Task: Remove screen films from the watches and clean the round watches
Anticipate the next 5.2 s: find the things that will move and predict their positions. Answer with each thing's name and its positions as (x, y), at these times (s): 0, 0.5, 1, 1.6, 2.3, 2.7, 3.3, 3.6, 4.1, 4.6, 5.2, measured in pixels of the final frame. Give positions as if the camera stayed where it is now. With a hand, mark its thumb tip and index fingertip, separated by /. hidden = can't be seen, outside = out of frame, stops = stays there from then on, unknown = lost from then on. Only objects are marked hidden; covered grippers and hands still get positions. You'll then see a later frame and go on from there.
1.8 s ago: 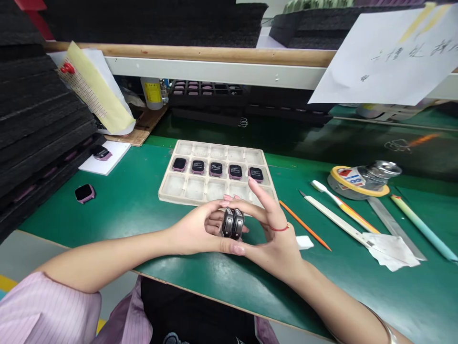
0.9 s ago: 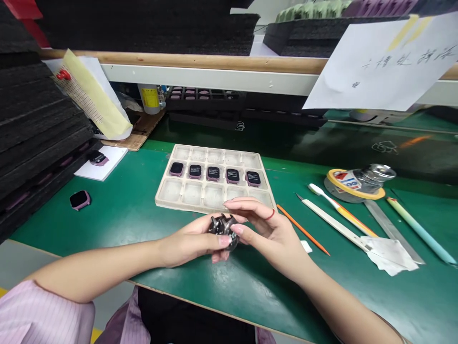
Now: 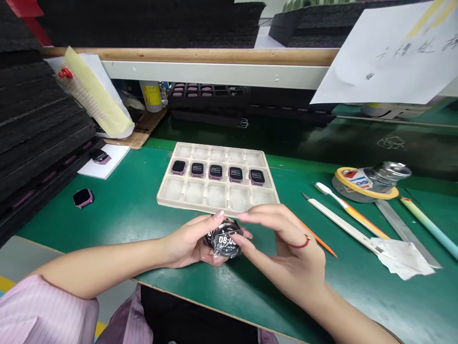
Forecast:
round black smartwatch: (228, 241) (233, 238) (227, 232) (226, 231) (264, 201) stops
round black smartwatch: (212, 234) (212, 227) (206, 231) (205, 230) (212, 227) (223, 232) (228, 233) (227, 234) stops
small clear protective film: hidden hidden hidden hidden hidden (224, 234) (236, 250) (281, 217) (275, 216) (251, 226) (228, 239)
left hand: (228, 208)/(237, 241) (225, 202)/(236, 232) (224, 203)/(241, 233) (223, 203)/(241, 228) (222, 201)/(229, 228) (224, 204)/(246, 228) (226, 207)/(245, 230) (222, 204)/(249, 227) (223, 205)/(248, 229) (225, 206)/(254, 229) (228, 212)/(242, 235)
right hand: (238, 231)/(238, 222) (221, 257)/(226, 218) (224, 251)/(229, 211) (226, 249)/(229, 209) (263, 204)/(264, 193) (241, 219)/(235, 204) (244, 243)/(253, 245) (280, 203)/(284, 192) (278, 196)/(281, 198) (265, 212)/(267, 214) (224, 244)/(230, 210)

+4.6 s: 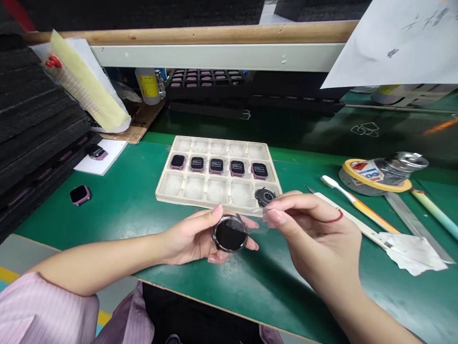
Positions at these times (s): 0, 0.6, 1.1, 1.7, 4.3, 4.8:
round black smartwatch: (230, 234) (228, 236) (228, 233) (233, 233) (243, 200) (245, 201)
small clear protective film: (253, 224) (228, 238) (229, 246) (239, 239) hidden hidden
left hand: (225, 203)/(256, 226) (229, 209)/(244, 233) (219, 194)/(245, 228) (225, 207)/(247, 225) (254, 211)/(256, 190) (252, 210)/(260, 199)
right hand: (269, 209)/(271, 210) (225, 242)/(231, 207) (224, 252)/(230, 206) (244, 225)/(247, 231) unknown

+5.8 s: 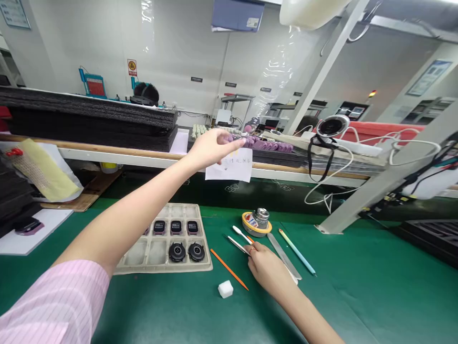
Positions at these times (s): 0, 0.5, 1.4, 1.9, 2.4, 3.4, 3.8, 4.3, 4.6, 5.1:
white craft knife: (243, 248) (286, 199) (238, 196) (229, 206) (203, 232) (199, 238) (221, 228) (228, 223) (231, 225) (239, 221)
long clear plastic film sheet: (268, 91) (260, 126) (258, 131) (248, 134) (248, 134) (248, 134) hidden hidden hidden (252, 137)
clear film strip: hidden hidden hidden (212, 214) (189, 246) (196, 253) hidden hidden hidden hidden
left hand: (242, 145)/(235, 140) (225, 185)/(226, 188) (220, 198)/(219, 199) (205, 216)/(206, 218) (175, 239)/(177, 239) (188, 258)/(195, 250) (205, 293)/(207, 253) (214, 310)/(205, 253) (230, 182)/(229, 156) (241, 170)/(240, 176)
right hand: (255, 255)/(245, 256) (288, 216)/(278, 211) (244, 198)/(253, 207) (218, 214)/(218, 215) (199, 244)/(201, 249) (203, 246)/(206, 249) (217, 233)/(221, 238) (226, 232)/(228, 237) (227, 230)/(231, 236) (237, 226)/(240, 230)

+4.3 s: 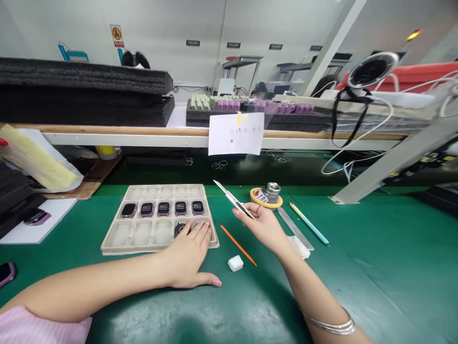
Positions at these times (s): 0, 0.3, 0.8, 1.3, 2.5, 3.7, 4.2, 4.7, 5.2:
round black smartwatch: (180, 229) (180, 229) (180, 229) (180, 229) (180, 229) (193, 237) (193, 239) (193, 241) (183, 232)
white craft knife: (235, 201) (238, 202) (246, 197) (259, 164) hidden (245, 232) stops
clear film strip: hidden hidden hidden hidden (195, 223) (194, 236) (197, 237) (195, 240) (183, 232)
left hand: (224, 284)/(212, 231) (236, 154)/(235, 122) (249, 137)/(249, 145) (231, 159)/(223, 163) (186, 221)/(186, 225) (193, 259)/(197, 230) (195, 241)/(198, 232) (196, 241)/(201, 233) (181, 230)/(187, 218)
right hand: (233, 210)/(235, 215) (234, 208)/(239, 213) (245, 203)/(247, 207) (282, 174)/(269, 164) (206, 220)/(206, 218) (198, 234)/(199, 235) (201, 232)/(201, 222) (199, 228)/(203, 252) (212, 218)/(208, 220)

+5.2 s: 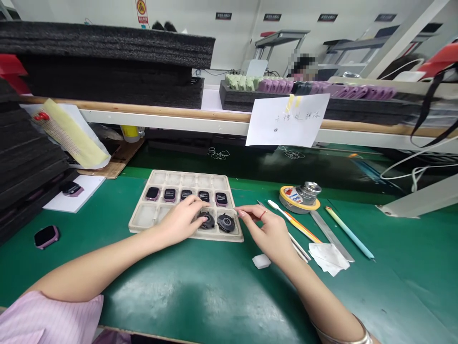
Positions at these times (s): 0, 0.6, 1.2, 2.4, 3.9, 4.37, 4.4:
round black smartwatch: (226, 224) (226, 224) (222, 245) stops
round black smartwatch: (207, 221) (205, 222) (200, 245) stops
orange stick tool: hidden (271, 227) (282, 203) (253, 193) (241, 197) stops
beige compartment tray: (186, 204) (185, 205) (175, 224) stops
square purple smartwatch: (221, 199) (221, 199) (216, 216) (213, 210) stops
square purple smartwatch: (204, 197) (204, 197) (196, 215) hidden hidden hidden hidden
square purple smartwatch: (186, 195) (186, 195) (175, 215) hidden hidden hidden hidden
clear film strip: (207, 221) (205, 222) (200, 245) stops
left hand: (205, 218)/(211, 207) (185, 234)/(182, 235) (193, 247)/(185, 249) (219, 216)/(218, 208) (218, 223)/(219, 208) stops
right hand: (240, 211)/(234, 212) (271, 238)/(275, 243) (267, 205)/(256, 216) (228, 184)/(222, 188) (226, 195)/(221, 201) stops

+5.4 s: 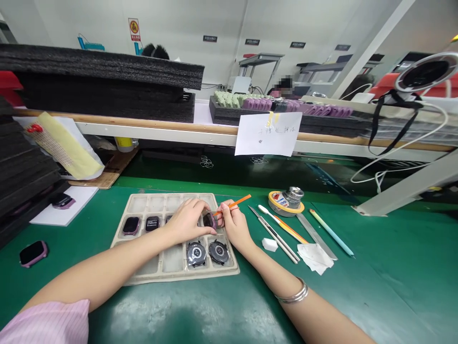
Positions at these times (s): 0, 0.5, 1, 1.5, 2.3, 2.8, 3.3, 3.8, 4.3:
orange stick tool: (234, 204) (223, 199) (215, 200) (211, 203) (209, 205) (212, 201) (204, 204) (193, 205) (187, 208)
square purple smartwatch: hidden hidden hidden hidden hidden (174, 223) (168, 229) stops
left hand: (215, 231)/(210, 214) (199, 235)/(198, 225) (197, 239)/(197, 223) (194, 234)/(194, 215) (194, 235)/(193, 216) (193, 232)/(183, 219) (176, 236)/(176, 227) (174, 238)/(174, 226) (175, 238)/(172, 218)
right hand: (218, 203)/(214, 208) (208, 194)/(204, 198) (203, 196)/(200, 202) (199, 200)/(201, 210) (193, 206)/(199, 215) (198, 201)/(197, 209) (188, 202)/(189, 209) (178, 204)/(179, 211) (171, 210)/(179, 216)

